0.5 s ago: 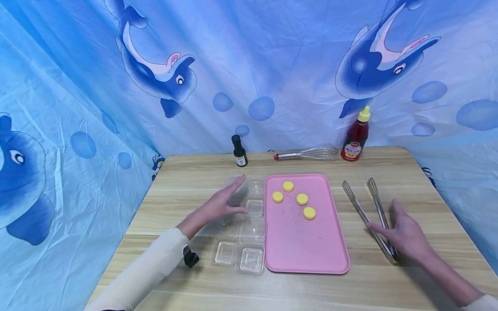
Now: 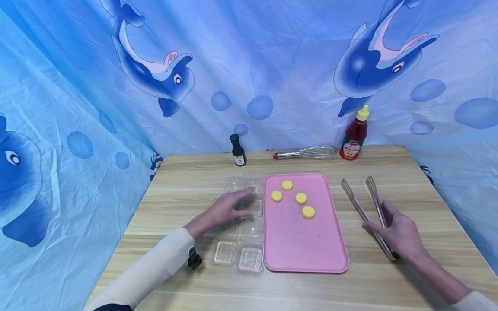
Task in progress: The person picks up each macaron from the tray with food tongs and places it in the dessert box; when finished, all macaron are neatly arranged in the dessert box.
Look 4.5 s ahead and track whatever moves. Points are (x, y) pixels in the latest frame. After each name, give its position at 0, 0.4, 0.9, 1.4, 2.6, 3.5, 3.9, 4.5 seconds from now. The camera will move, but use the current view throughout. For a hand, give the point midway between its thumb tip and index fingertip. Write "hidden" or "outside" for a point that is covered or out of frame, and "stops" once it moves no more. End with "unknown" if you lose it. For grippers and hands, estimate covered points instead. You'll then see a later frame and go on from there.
metal food tongs: (372, 218) (371, 215) (368, 205) (337, 192) (309, 191) (287, 200) (279, 206) (277, 206)
yellow macaron: (287, 185) (287, 185) (287, 185) (287, 185) (286, 185) (263, 195) (255, 204) (253, 203)
right hand: (371, 213) (371, 213) (371, 208) (342, 199) (313, 197) (293, 205) (284, 212) (281, 212)

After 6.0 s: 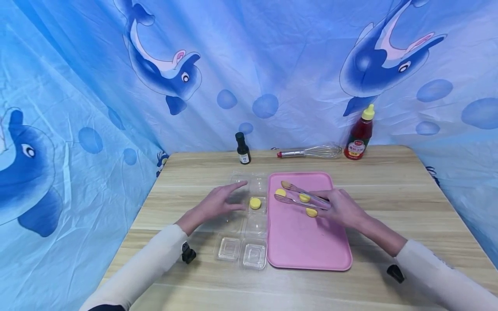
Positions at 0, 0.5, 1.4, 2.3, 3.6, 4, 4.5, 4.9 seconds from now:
metal food tongs: (304, 198) (305, 199) (304, 198) (278, 195) (256, 200) stops
yellow macaron: (280, 194) (280, 194) (281, 193) (254, 191) (234, 199) stops
left hand: (242, 196) (228, 198) stops
right hand: (308, 204) (308, 205) (309, 204) (282, 201) (258, 206) (259, 206) (255, 204) (252, 206)

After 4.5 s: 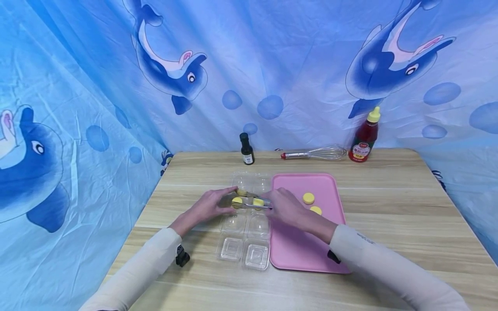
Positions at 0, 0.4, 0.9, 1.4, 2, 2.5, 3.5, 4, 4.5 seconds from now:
metal food tongs: (258, 201) (257, 201) (259, 201) (283, 192) (322, 195) (331, 202) stops
left hand: (232, 201) (232, 201) (232, 201) (232, 202) (244, 214) (252, 248) (251, 256) stops
right hand: (259, 205) (256, 206) (260, 207) (285, 197) (327, 202) (336, 210) stops

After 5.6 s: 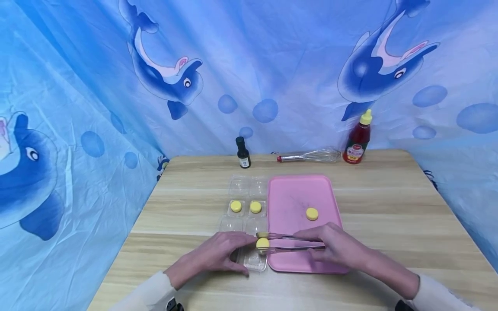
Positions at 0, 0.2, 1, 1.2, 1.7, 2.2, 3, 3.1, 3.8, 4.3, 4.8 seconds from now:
metal food tongs: (293, 244) (292, 243) (283, 251) (282, 251) (281, 251) (286, 246) (332, 217) (333, 218) (338, 219) stops
yellow macaron: (263, 244) (263, 245) (256, 254) stops
left hand: (248, 260) (248, 260) (248, 258) (248, 258) (249, 258) (247, 257) (228, 242) (226, 243) (223, 253) stops
right hand: (298, 247) (297, 248) (290, 254) (288, 254) (288, 253) (293, 250) (336, 223) (338, 224) (344, 225) stops

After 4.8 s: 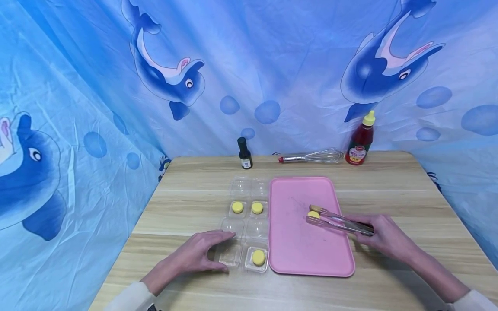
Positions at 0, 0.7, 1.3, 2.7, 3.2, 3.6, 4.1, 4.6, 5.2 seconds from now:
metal food tongs: (341, 223) (327, 222) (289, 237) (252, 249) (253, 248) (273, 243) (326, 208) (369, 201) (375, 212)
yellow macaron: (314, 216) (298, 217) (260, 237) (230, 253) stops
right hand: (347, 230) (332, 230) (294, 242) (257, 252) (258, 252) (279, 245) (330, 215) (375, 212) (383, 221)

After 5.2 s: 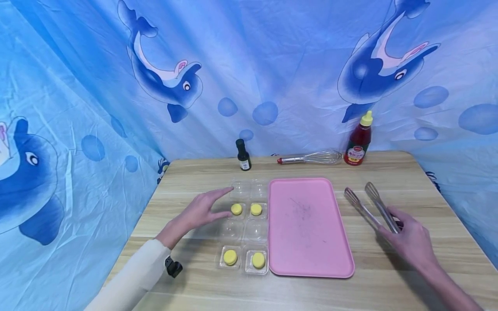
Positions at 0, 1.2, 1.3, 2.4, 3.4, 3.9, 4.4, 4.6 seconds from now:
metal food tongs: (374, 212) (377, 222) stops
left hand: (228, 203) (247, 184) (248, 185) (250, 186) (250, 182) (248, 181) (243, 184) (242, 184)
right hand: (382, 221) (295, 189) (287, 189) (264, 187) (265, 177) (266, 177) (263, 183) (262, 187)

